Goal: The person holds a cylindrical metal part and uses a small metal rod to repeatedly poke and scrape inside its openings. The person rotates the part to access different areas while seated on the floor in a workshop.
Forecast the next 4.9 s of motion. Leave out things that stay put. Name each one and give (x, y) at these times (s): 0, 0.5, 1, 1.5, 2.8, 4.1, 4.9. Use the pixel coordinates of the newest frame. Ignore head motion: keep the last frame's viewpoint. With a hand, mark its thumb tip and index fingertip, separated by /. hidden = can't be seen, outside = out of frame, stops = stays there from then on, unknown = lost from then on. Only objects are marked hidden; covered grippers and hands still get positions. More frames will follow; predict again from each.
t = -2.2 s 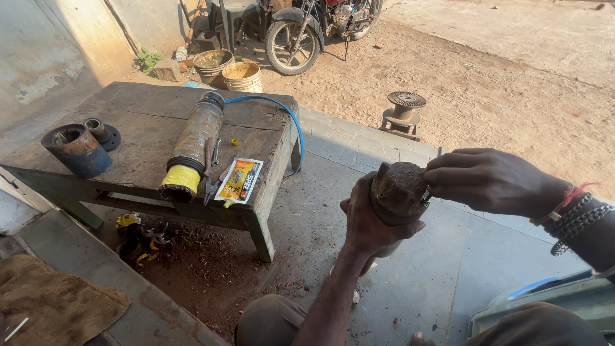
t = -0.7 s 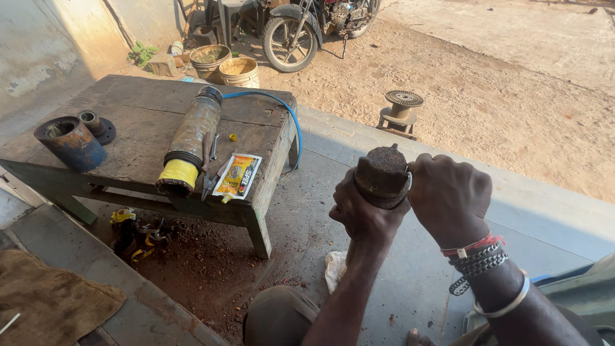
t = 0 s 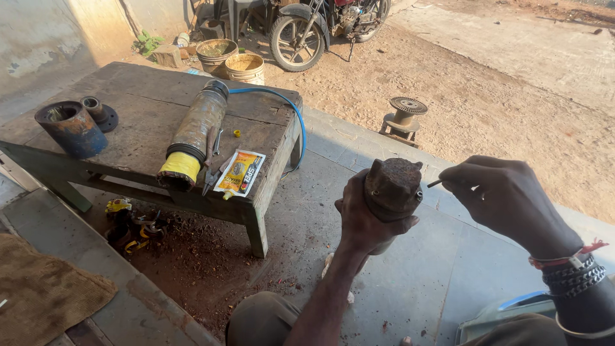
rusty cylindrical metal part with shaft: (392, 192) (399, 201) (406, 206) (415, 211) (416, 206) (402, 195) (411, 197)
small L-shaped metal hex key: (436, 183) (430, 204) (436, 208) (451, 206) (456, 204) (452, 179) (442, 198)
left hand: (427, 215)/(373, 154) (436, 233)/(389, 157) (448, 239)/(399, 157) (450, 247)/(407, 164) (451, 235)/(402, 169) (437, 219)/(382, 159) (448, 224)/(397, 159)
right hand: (447, 183)/(444, 181) (454, 202)/(429, 198) (452, 213)/(437, 204) (454, 207)/(449, 188) (482, 204)/(470, 202) (462, 195)/(456, 179) (468, 185)/(444, 193)

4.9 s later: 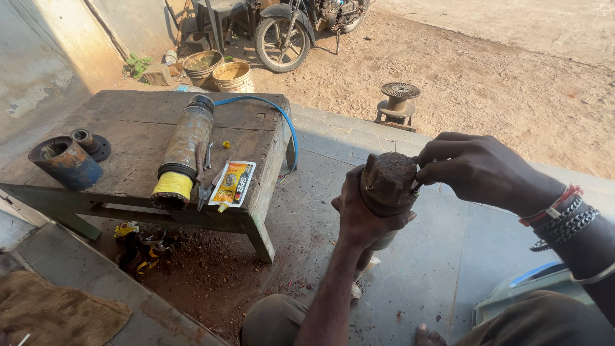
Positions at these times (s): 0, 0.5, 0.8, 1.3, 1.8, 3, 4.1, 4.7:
rusty cylindrical metal part with shaft: (388, 186) (387, 188) (383, 188) (372, 184) (371, 189) (381, 196) (377, 197) (379, 190)
small L-shaped metal hex key: (418, 184) (419, 185) (417, 175) (403, 173) (404, 179) (410, 195) (413, 185) (414, 176)
left hand: (425, 208)/(371, 151) (426, 208)/(368, 152) (421, 198)/(356, 152) (412, 182)/(343, 149) (407, 207)/(349, 155) (422, 224)/(368, 155) (414, 224)/(366, 155) (418, 192)/(348, 164)
right hand: (442, 168)/(419, 178) (423, 176)/(423, 181) (431, 165)/(445, 168) (410, 161)/(430, 180) (417, 182)/(407, 176) (426, 185)/(416, 188) (417, 184)/(414, 177) (424, 194)/(442, 213)

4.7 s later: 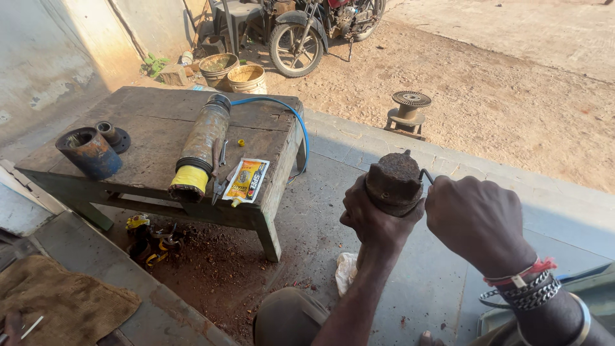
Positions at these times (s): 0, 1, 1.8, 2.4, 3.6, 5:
rusty cylindrical metal part with shaft: (393, 186) (388, 189) (395, 194) (405, 201) (409, 180) (421, 200)
small L-shaped metal hex key: (427, 175) (421, 184) (424, 193) (443, 189) (438, 131) (432, 148)
left hand: (430, 191)/(365, 160) (427, 209)/(368, 153) (435, 221)/(381, 153) (443, 234)/(398, 155) (432, 206)/(361, 151) unknown
right hand: (435, 192)/(452, 211) (437, 186)/(424, 182) (436, 186)/(427, 188) (442, 202)/(441, 176) (444, 138)/(422, 135) (441, 154)/(436, 160)

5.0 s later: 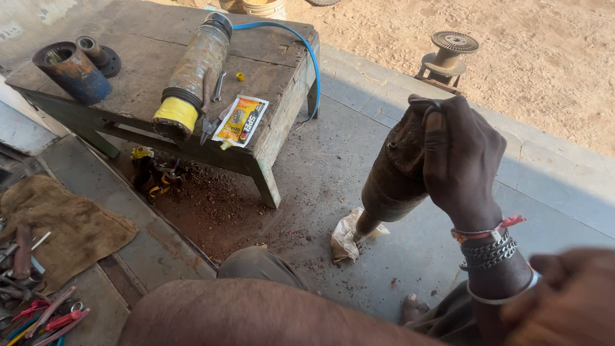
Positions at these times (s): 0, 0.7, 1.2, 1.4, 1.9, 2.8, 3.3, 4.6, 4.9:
rusty cylindrical metal part with shaft: (399, 168) (406, 159) (394, 168) (390, 160) (373, 145) (359, 135) (370, 143) (359, 136) (359, 136)
small L-shaped metal hex key: (426, 102) (521, 98) (435, 177) (420, 178) (400, 148) (393, 114) (420, 135) (403, 124) (401, 129)
right hand: (435, 111)/(430, 119) (515, 119)/(501, 98) (455, 188)/(443, 172) (439, 187)/(426, 177) (425, 142)/(404, 142) (414, 123)/(389, 128) (422, 141)/(444, 119) (415, 124)/(409, 118) (424, 119)/(401, 123)

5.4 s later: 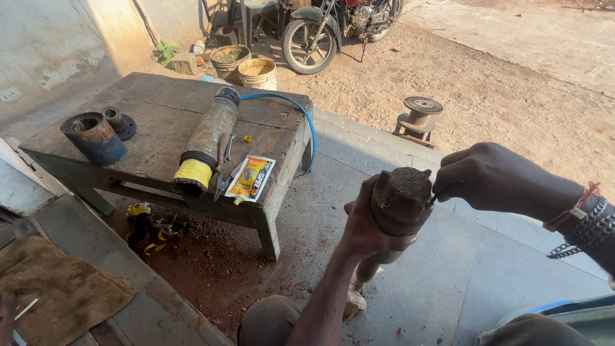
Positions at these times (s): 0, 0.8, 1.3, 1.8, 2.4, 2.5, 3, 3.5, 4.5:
rusty cylindrical metal part with shaft: (400, 204) (411, 202) (410, 202) (411, 205) (415, 207) (414, 206) (408, 207) (402, 212) (407, 219)
small L-shaped metal hex key: (434, 197) (442, 183) (452, 181) (446, 204) (450, 197) (448, 195) (440, 188) (444, 201) (444, 210)
left hand: (433, 234)/(393, 154) (438, 213)/(382, 170) (439, 234)/(399, 162) (438, 241)/(402, 161) (448, 240)/(400, 165) (447, 235)/(397, 164) (440, 218)/(383, 168) (431, 250)/(396, 166) (443, 257)/(400, 166)
right hand: (435, 196)/(436, 193) (448, 183)/(461, 200) (464, 188)/(458, 180) (454, 203)/(446, 197) (455, 200)/(470, 189) (454, 193)/(470, 185) (446, 190)/(461, 204) (454, 205)/(447, 196) (448, 210)/(455, 201)

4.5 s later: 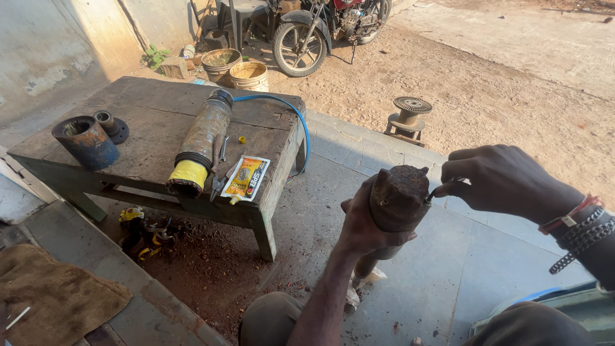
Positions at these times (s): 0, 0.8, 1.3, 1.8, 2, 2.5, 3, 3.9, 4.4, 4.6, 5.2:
rusty cylindrical metal part with shaft: (399, 201) (402, 193) (404, 192) (408, 194) (409, 197) (415, 204) (416, 187) (393, 193) (406, 197) (406, 197) (400, 189)
small L-shaped metal hex key: (432, 193) (435, 176) (443, 180) (440, 189) (440, 191) (447, 202) (441, 179) (424, 190) (429, 191) (429, 182) (427, 180)
left hand: (433, 233)/(391, 153) (433, 209)/(379, 158) (439, 220)/(398, 155) (441, 224)/(401, 154) (444, 227)/(404, 153) (452, 239)/(413, 156) (456, 205)/(400, 155) (427, 219)/(387, 160) (446, 221)/(408, 163) (448, 220)/(406, 162) (436, 209)/(385, 157)
right hand: (436, 193)/(442, 184) (442, 186)/(453, 184) (456, 182)/(449, 177) (464, 184)/(443, 184) (461, 181)/(439, 183) (451, 202)/(445, 198) (452, 177)/(456, 188) (446, 188)/(424, 184) (432, 187)/(437, 185) (436, 189)/(437, 185) (429, 178)/(447, 178)

